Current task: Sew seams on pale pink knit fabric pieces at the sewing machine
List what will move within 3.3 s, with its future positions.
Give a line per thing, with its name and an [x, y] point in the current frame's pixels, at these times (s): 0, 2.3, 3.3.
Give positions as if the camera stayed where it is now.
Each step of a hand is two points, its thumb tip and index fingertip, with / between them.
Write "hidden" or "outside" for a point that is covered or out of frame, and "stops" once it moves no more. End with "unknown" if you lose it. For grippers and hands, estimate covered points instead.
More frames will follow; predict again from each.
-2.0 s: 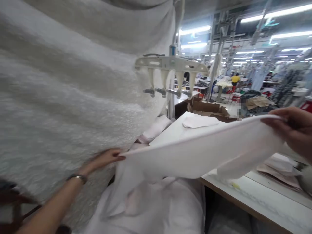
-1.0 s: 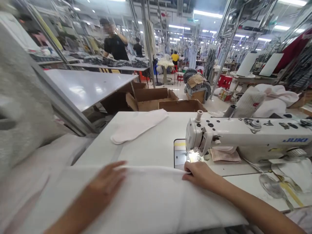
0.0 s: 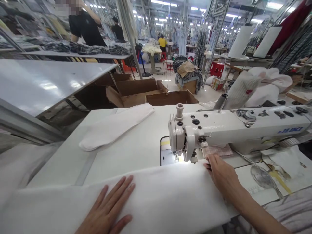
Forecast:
left hand: [128, 214]/[134, 187] [148, 223]/[153, 214] [191, 188]/[196, 195]
right hand: [208, 162]/[207, 165] [212, 190]/[210, 184] [207, 190]/[204, 178]

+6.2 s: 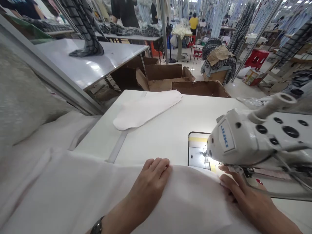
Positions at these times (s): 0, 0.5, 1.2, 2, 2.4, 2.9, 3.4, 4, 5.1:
large pale pink knit garment piece: [115, 192] [149, 189] [162, 177] [155, 180] [155, 178] [163, 168] [167, 173] [171, 171] [167, 171]
small red-handled thread snips: hidden hidden hidden hidden outside [262, 233] outside outside outside
left hand: [164, 171]/[173, 171] [203, 179]/[207, 174] [209, 166]/[208, 166] [203, 170]/[202, 165] unknown
right hand: [231, 188]/[221, 180] [261, 185]/[255, 176] [269, 176]/[257, 171] [263, 174]/[256, 168] outside/[215, 226] outside outside outside/[219, 231] outside/[225, 232]

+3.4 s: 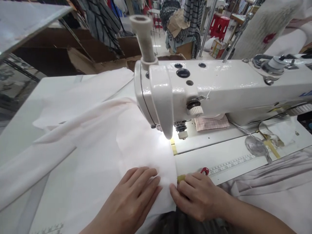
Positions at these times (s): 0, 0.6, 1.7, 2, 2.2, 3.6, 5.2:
large pale pink knit garment piece: [102, 159] [108, 156] [103, 157] [106, 157] [106, 157] [91, 142] [92, 127]
small red-handled thread snips: [204, 172] [206, 173] [212, 176] [211, 175] [211, 175] [203, 160] hidden
left hand: [155, 185]/[165, 183] [166, 171]/[172, 169] [163, 175]/[169, 169] [165, 175]/[175, 170] [169, 169]/[181, 166] [155, 158]/[165, 157] [153, 130]/[153, 135]
right hand: [180, 196]/[171, 189] [180, 191]/[172, 184] [189, 193]/[175, 183] [189, 192]/[176, 183] [189, 191]/[176, 180] [171, 171]/[168, 165] [177, 146]/[164, 142]

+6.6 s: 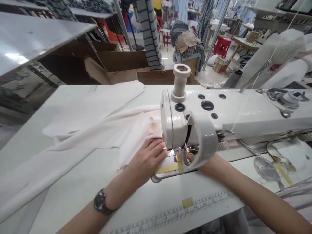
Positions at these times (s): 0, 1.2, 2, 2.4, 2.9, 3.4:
large pale pink knit garment piece: [115, 131] [78, 182] [90, 178] [79, 183] [97, 196] [89, 193]
small red-handled thread snips: [189, 155] [172, 209] [155, 209] [155, 212] outside [173, 194]
left hand: [163, 154]/[168, 156] outside/[141, 230] outside/[147, 224] outside [151, 222]/[162, 211] [163, 219]/[173, 205]
right hand: [192, 155]/[183, 156] [175, 218]/[176, 206] [155, 205]/[164, 202] [152, 223]/[166, 207] outside [175, 191]/[182, 189]

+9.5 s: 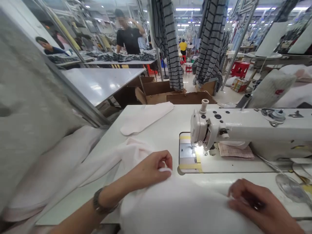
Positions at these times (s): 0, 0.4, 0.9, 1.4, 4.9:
large pale pink knit garment piece: [156, 201] [172, 182] [162, 161] [161, 161] [171, 162]
left hand: [168, 174]/[168, 171] [178, 158]/[182, 163] [190, 157]/[194, 156] [190, 155]/[194, 156] [158, 191]/[161, 171]
right hand: [226, 196]/[232, 200] [222, 170]/[219, 168] [238, 153]/[231, 153] [240, 156]/[232, 153] [213, 202]/[202, 196]

